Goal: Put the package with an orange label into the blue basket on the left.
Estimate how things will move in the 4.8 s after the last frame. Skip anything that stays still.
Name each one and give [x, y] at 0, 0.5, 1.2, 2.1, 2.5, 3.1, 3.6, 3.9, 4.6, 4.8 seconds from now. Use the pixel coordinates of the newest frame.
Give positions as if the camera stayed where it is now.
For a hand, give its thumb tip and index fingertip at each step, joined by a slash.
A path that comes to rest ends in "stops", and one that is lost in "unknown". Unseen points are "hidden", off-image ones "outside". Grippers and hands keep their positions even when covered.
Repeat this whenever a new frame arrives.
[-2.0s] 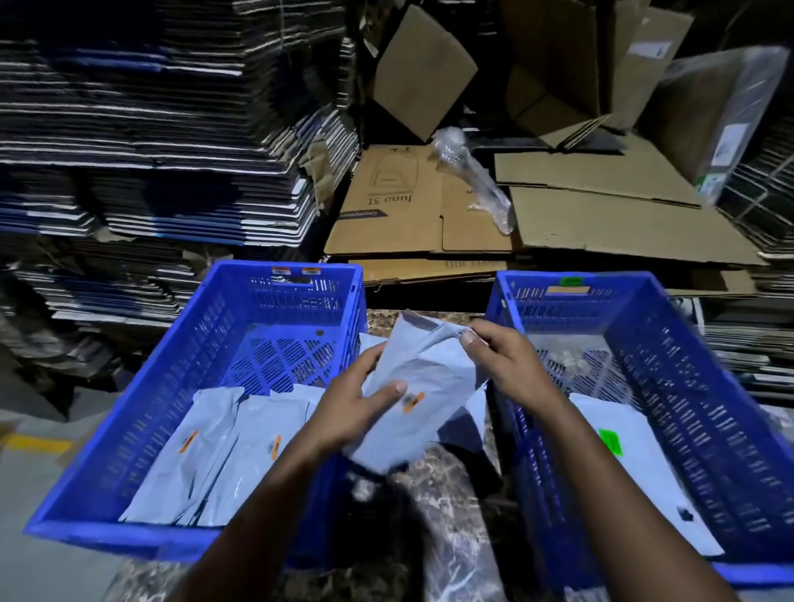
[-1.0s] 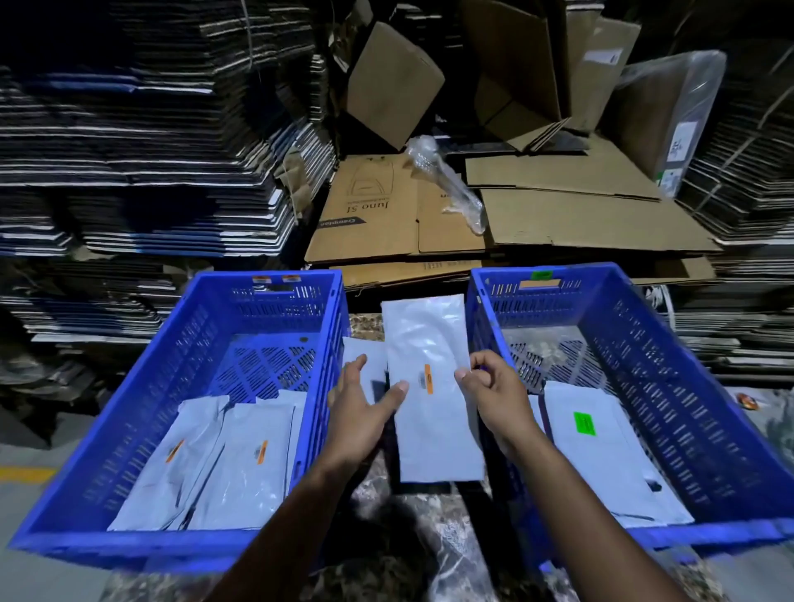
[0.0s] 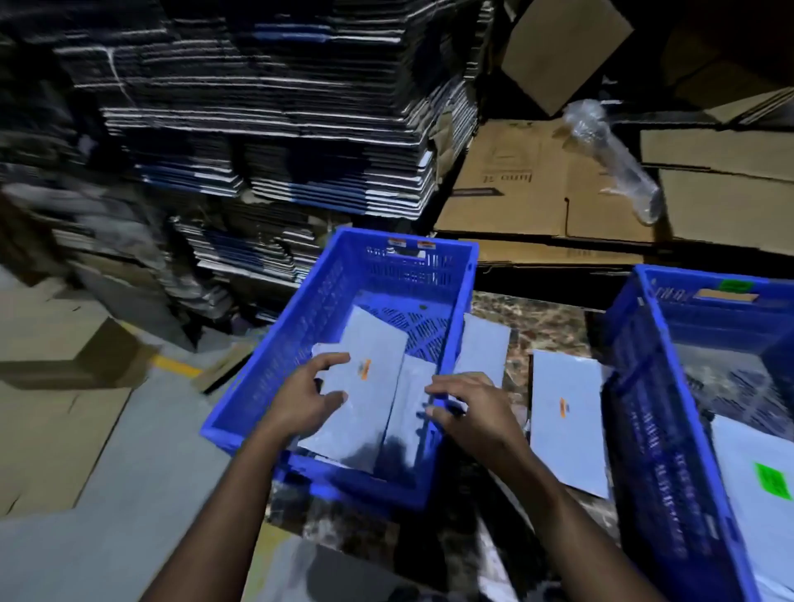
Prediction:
flat white package with orange label: [361, 387] [387, 411] [387, 411] [387, 411] hidden hidden hidden hidden hidden hidden
flat white package with orange label: [567, 418] [567, 408] [584, 428] [570, 364] [370, 379] [401, 405] stops
small white package with orange label and black stripe: hidden hidden [585, 392] [585, 392] [585, 392] [585, 392] [573, 395] [567, 377] [611, 394] [583, 381]
left hand: [341, 393]/[351, 359] [409, 389]/[413, 363] [502, 403]/[512, 367] [504, 371]/[501, 326] [342, 380]/[352, 336] [430, 367]/[430, 338] [463, 388]/[460, 355] [474, 374]/[466, 347] [581, 410]/[559, 362] [557, 403]/[526, 346]
right hand: [431, 408]/[427, 390] [531, 431]/[550, 419] [590, 430]/[585, 415] [555, 424]/[555, 375] [431, 424]/[435, 385] [464, 398]/[466, 381] [574, 437]/[568, 410] [592, 384]/[593, 377] [626, 387]/[649, 342] [598, 399]/[619, 338]

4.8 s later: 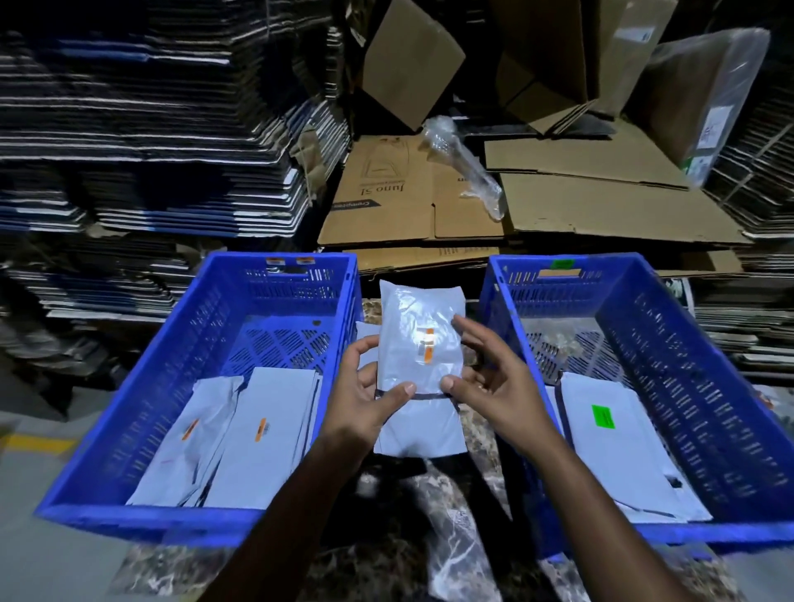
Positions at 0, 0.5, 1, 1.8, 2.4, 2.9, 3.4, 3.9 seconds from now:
small white package with orange label and black stripe: [421, 366] [218, 397] [236, 424] [245, 440] stops
padded white package with orange label and black stripe: [367, 341] [367, 341] [367, 341] [391, 367] [389, 350] [436, 365] [434, 368] [405, 376]
left hand: [414, 390]/[385, 344] [248, 409]/[230, 362] [266, 419]/[251, 391] [335, 402]/[333, 373] [359, 399]/[361, 339] [407, 347]/[390, 371] [420, 367]/[412, 365] [383, 400]/[377, 350]
right hand: [445, 379]/[455, 323] [317, 412]/[308, 394] [337, 402]/[330, 388] [390, 438]/[372, 421] [463, 397]/[459, 401] [480, 369]/[503, 316] [463, 381]/[489, 330] [435, 397]/[426, 358]

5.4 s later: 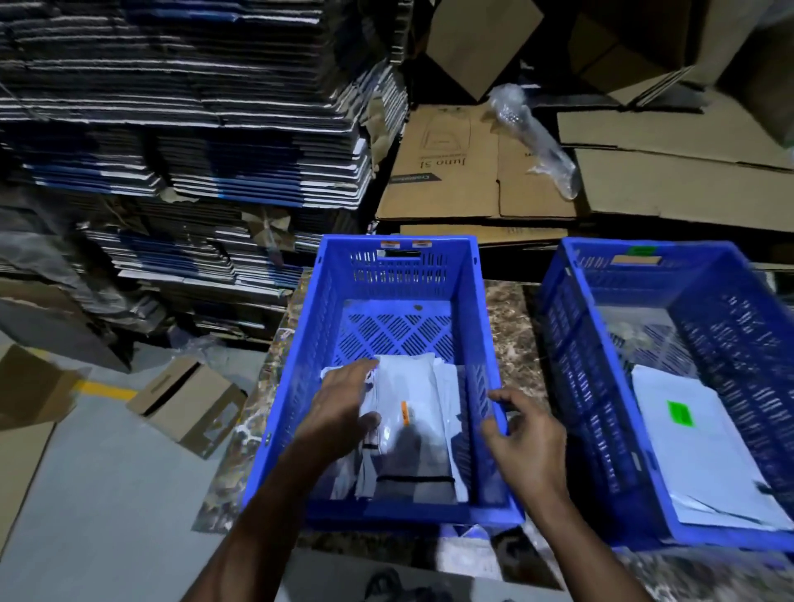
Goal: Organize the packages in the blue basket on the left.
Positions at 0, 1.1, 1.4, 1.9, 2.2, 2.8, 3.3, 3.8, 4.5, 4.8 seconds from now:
padded white package with orange label and black stripe: [408, 422] [434, 425] [447, 420] [418, 410] [422, 421] [435, 391] [438, 363] [432, 376] [424, 371] [431, 417]
blue plastic basket with orange tags: [391, 379] [431, 381] stops
left hand: [379, 417]/[372, 359] [361, 399]/[371, 371] [369, 369]/[380, 353] [413, 359]/[414, 354] [419, 367]/[422, 361] [430, 396]/[431, 372] [428, 392]/[411, 339] [431, 406]/[424, 340] [421, 397]/[412, 328] [405, 450]/[415, 378]
right hand: [488, 424]/[489, 396] [428, 416]/[459, 382] [437, 405]/[464, 388] [417, 401]/[427, 373] [441, 363]/[437, 364] [449, 368]/[447, 363] [442, 377]/[446, 365] [441, 376]/[448, 336] [439, 407]/[443, 342] [433, 419]/[431, 378]

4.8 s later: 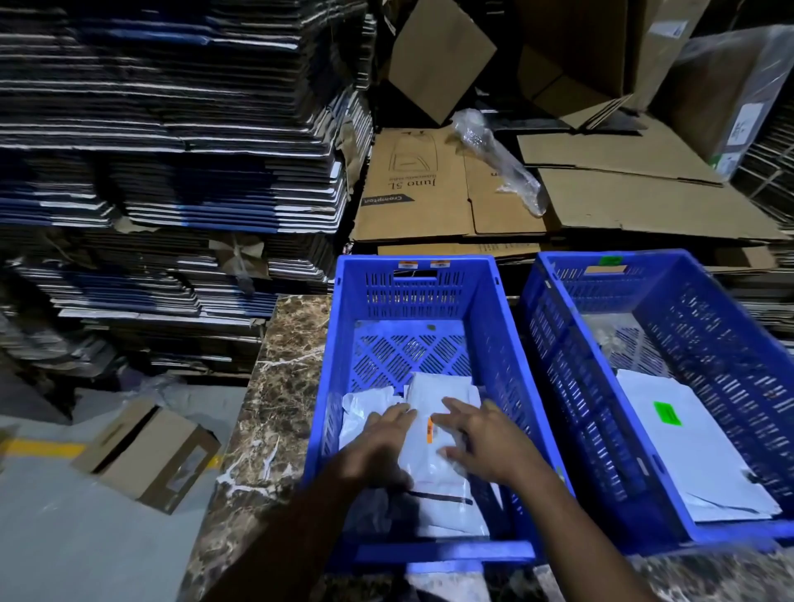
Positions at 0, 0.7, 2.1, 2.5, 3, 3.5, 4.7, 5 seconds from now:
padded white package with orange label and black stripe: [438, 444] [428, 451] [372, 345] [371, 342] [373, 344] [375, 350] [371, 345] [371, 345]
crumpled white package with orange label: [367, 447] [367, 447] [367, 447] [367, 447] [367, 447] [367, 447] [413, 390] [409, 374]
left hand: [412, 482]/[414, 403] [410, 477]/[401, 408] [351, 364]/[337, 325] [351, 361]/[337, 321] [351, 370]/[337, 324] [344, 369]/[336, 325] [418, 389]/[397, 352] [408, 374]/[408, 366]
right hand: [440, 446]/[432, 402] [430, 489]/[424, 393] [374, 355]/[397, 329] [355, 355]/[371, 330] [355, 340]/[365, 321] [374, 344]/[387, 324] [430, 363]/[431, 355] [425, 374]/[435, 368]

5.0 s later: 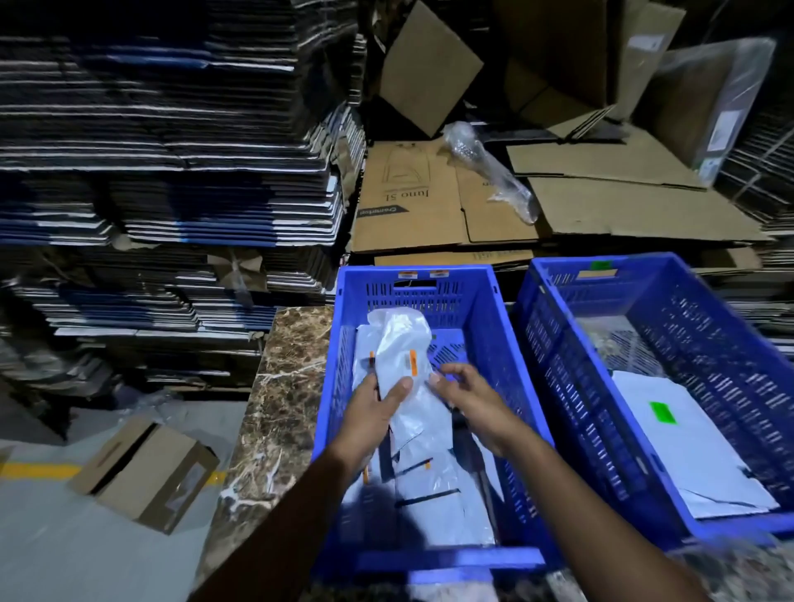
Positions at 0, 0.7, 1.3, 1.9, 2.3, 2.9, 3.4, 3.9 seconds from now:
crumpled white package with orange label: [411, 382] [423, 393] [428, 405] [423, 407] [436, 390] [428, 359] [434, 328] [419, 333]
left hand: [410, 382]/[409, 374] [411, 387]/[414, 378] [386, 321]/[394, 329] [415, 333]/[408, 299] [401, 335]/[393, 330] [411, 361]/[401, 341] [405, 370]/[388, 356] [396, 399]/[419, 368]
right hand: [427, 382]/[436, 375] [425, 407]/[423, 407] [436, 448]/[441, 433] [436, 459]/[435, 435] [437, 433]/[433, 416] [428, 386]/[428, 389] [431, 352]/[436, 356] [437, 344]/[435, 327]

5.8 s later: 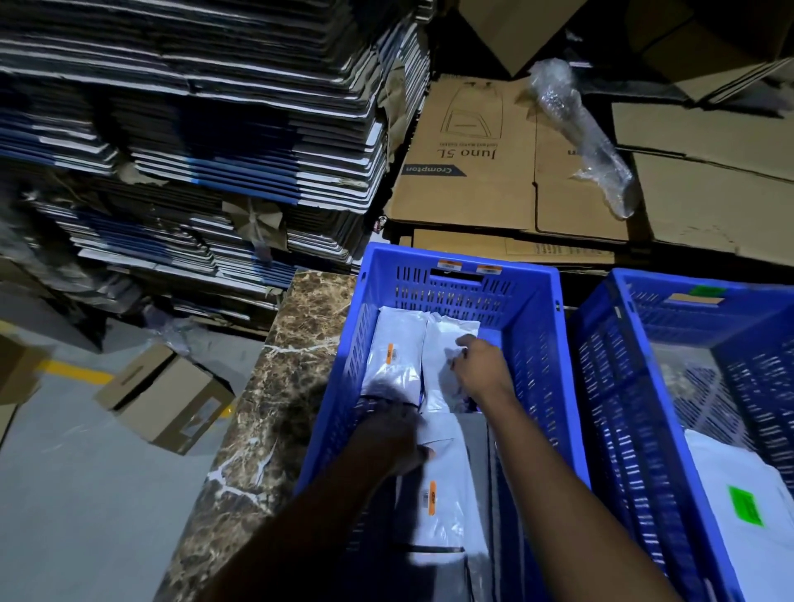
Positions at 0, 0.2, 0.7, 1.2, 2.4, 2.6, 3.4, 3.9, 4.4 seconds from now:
small white package with orange label and black stripe: [432, 509] [435, 510] [431, 472] [434, 443] [463, 389] [438, 383] [398, 347] [396, 348] [396, 361]
left hand: [422, 451]/[402, 415] [413, 464]/[404, 446] [427, 412]/[417, 404] [439, 441]/[432, 422] [448, 381]/[427, 366] [426, 392]/[403, 360] [390, 342]/[375, 306] [387, 344]/[382, 318] [388, 371]/[384, 366]
right hand: [462, 352]/[460, 340] [478, 396]/[470, 399] [468, 464]/[472, 466] [453, 467]/[461, 483] [500, 384]/[485, 400] [454, 375]/[468, 362] [378, 357]/[390, 323] [382, 346]/[392, 315] [438, 493]/[489, 449]

